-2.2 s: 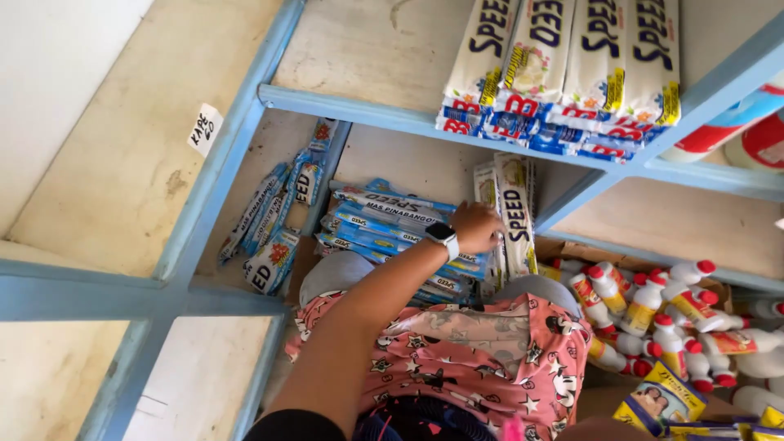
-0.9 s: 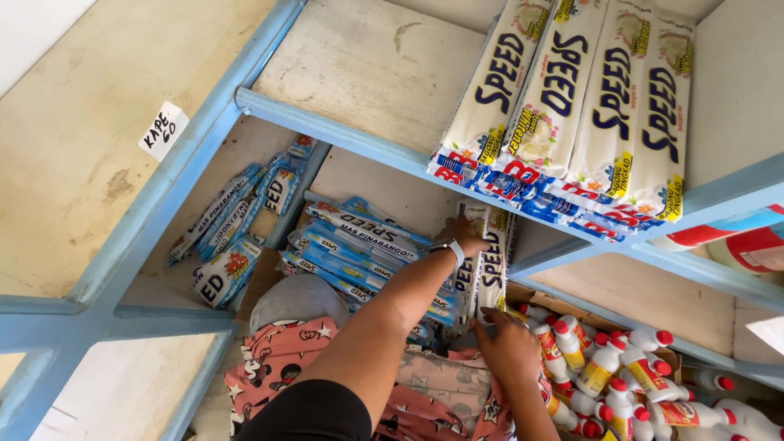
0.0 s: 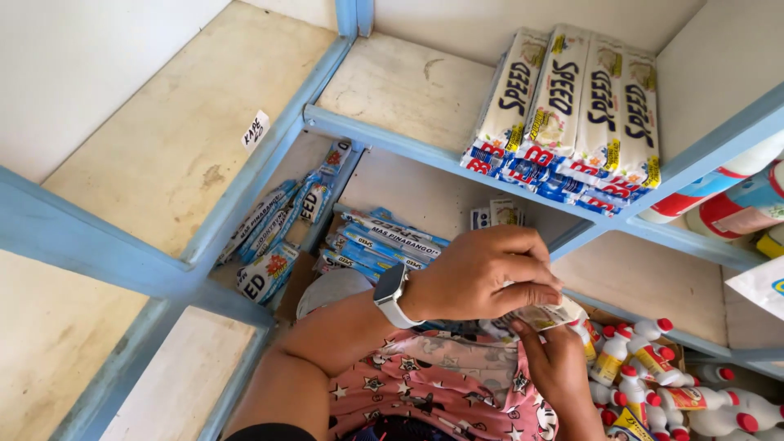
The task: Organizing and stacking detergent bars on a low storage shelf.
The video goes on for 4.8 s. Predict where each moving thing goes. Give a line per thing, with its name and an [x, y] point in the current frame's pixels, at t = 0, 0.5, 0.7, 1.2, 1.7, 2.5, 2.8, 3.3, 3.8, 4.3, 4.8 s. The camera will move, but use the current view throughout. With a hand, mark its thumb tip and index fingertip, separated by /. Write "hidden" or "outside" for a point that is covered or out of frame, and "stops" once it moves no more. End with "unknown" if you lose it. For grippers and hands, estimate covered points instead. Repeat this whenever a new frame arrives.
white Speed detergent bar: [539, 316] [526, 335] [488, 327] [464, 334] [461, 351] [548, 270] [460, 217] [487, 167] [511, 123] [525, 96] [524, 87]
left hand: [555, 308]/[563, 278] [570, 330]/[564, 309] [549, 284]/[560, 255] [496, 320]/[529, 288] [497, 309]/[508, 253] [444, 348]/[449, 327] [429, 317]/[439, 299] [453, 234]/[440, 169] [481, 174]/[474, 136] [493, 140]/[506, 134] [493, 130]/[505, 124]
right hand: [518, 324]/[523, 323] [476, 350]/[473, 340] [478, 340]/[477, 324] [460, 349]/[463, 324] [457, 341]/[459, 322] [490, 320]/[477, 302] [472, 306]/[491, 288] [481, 258]/[484, 237] [515, 194]/[511, 179] [526, 147]/[523, 141] [525, 152]/[526, 136]

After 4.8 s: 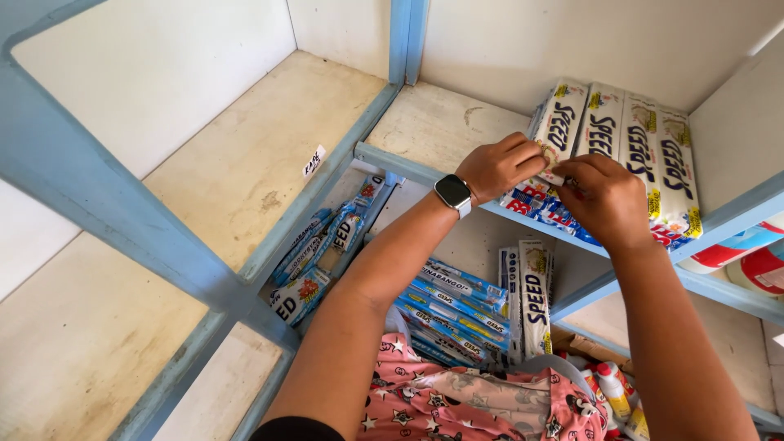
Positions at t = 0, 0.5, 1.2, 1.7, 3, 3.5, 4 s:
white Speed detergent bar: [535, 299] [535, 299] [535, 299] [535, 299] [535, 299] [528, 289] [549, 282]
left hand: [530, 165]/[543, 160] [524, 163]/[550, 145] [545, 139]/[550, 114] [548, 133]/[550, 126] [590, 278]/[641, 229] unknown
right hand: [561, 185]/[562, 171] [561, 185]/[563, 171] [557, 177]/[560, 173] [606, 193]/[621, 178] [529, 331]/[540, 327] [521, 331]/[548, 319] [562, 303]/[565, 309]

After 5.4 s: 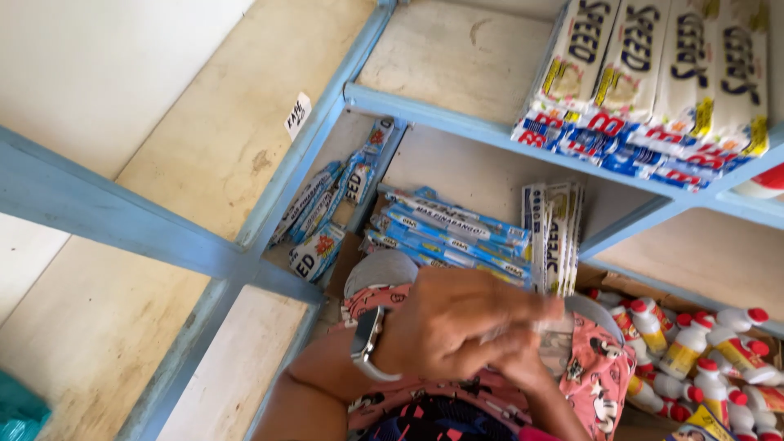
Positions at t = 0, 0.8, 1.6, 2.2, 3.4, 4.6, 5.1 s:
white Speed detergent bar: [539, 328] [493, 299] [479, 316] [590, 297] [762, 135] outside outside
left hand: [535, 320]/[546, 295] [513, 302]/[540, 281] [504, 281]/[507, 232] [469, 298]/[480, 284] [715, 210]/[707, 169] [751, 130]/[779, 116] [748, 102]/[772, 94]
right hand: [476, 331]/[473, 315] [489, 325]/[483, 312] [473, 328]/[468, 321] [529, 302]/[529, 277] [764, 233]/[765, 224] outside outside

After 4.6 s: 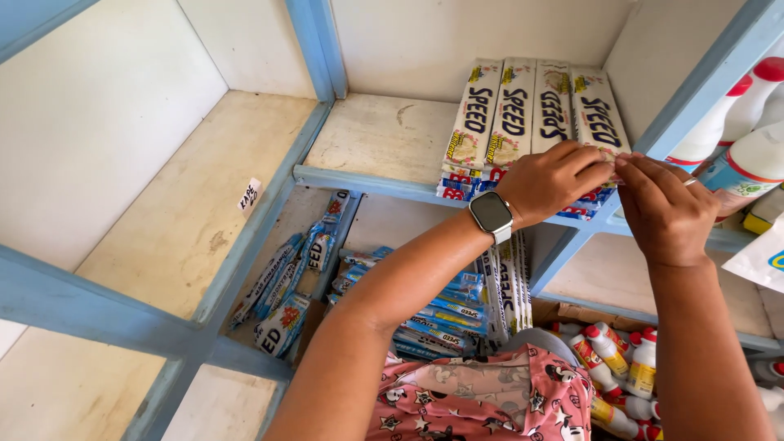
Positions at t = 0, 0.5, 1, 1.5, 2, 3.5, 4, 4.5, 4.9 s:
white Speed detergent bar: [598, 120] [603, 110] [603, 105] [599, 109] [595, 113] [576, 126] stops
white Speed detergent bar: [491, 290] [491, 290] [491, 290] [491, 290] [491, 290] [491, 290] [491, 290] [503, 295] [431, 330]
left hand: [594, 178]/[607, 167] [589, 159]/[600, 153] [587, 167]/[600, 143] [575, 171]/[593, 158] [573, 170]/[590, 164] [456, 300]/[452, 283] [453, 300]/[450, 287] [446, 293]/[444, 281] [388, 249]/[398, 248]
right hand: [623, 167]/[624, 163] [625, 170]/[628, 166] [627, 160]/[625, 156] [616, 177]/[619, 171] [609, 186]/[614, 176] [509, 306]/[524, 300] [500, 305]/[506, 300] [525, 307]/[523, 309] [472, 374]/[466, 365]

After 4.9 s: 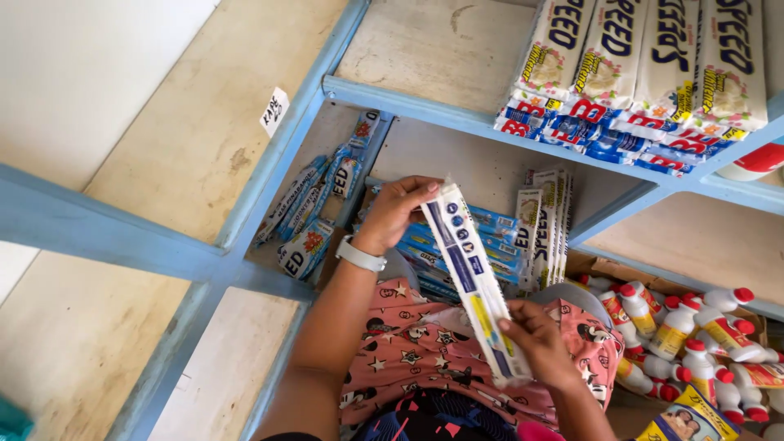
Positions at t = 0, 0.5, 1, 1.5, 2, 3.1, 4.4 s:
white Speed detergent bar: [475, 282] [470, 302] [524, 334] [489, 310] [477, 325] [494, 329] [612, 197]
left hand: [432, 188]/[442, 186] [484, 277]/[484, 272] [531, 336]/[549, 332] [513, 276]/[532, 261] [486, 271]/[517, 258] [496, 335]/[507, 296] [527, 316]/[530, 313]
right hand: [503, 324]/[497, 314] [468, 327]/[468, 305] [473, 335]/[477, 300] [467, 340]/[456, 332] [461, 340]/[450, 321] [523, 283]/[500, 273] [554, 353]/[552, 351]

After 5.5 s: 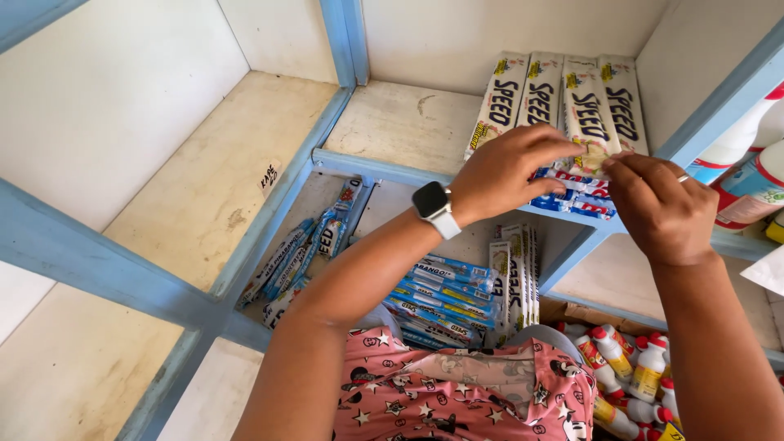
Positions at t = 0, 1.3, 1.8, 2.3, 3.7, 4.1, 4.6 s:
white Speed detergent bar: [589, 120] [580, 100] [580, 102] [580, 111] stops
left hand: [565, 179]/[573, 148] [559, 126]/[565, 125] [557, 131]/[565, 138] [590, 170]/[595, 131] [481, 323]/[484, 296] stops
right hand: [616, 170]/[610, 165] [595, 163]/[597, 141] [590, 164]/[597, 149] [593, 182]/[603, 158] [518, 310]/[525, 309] [507, 308]/[511, 306] [511, 304]/[512, 308]

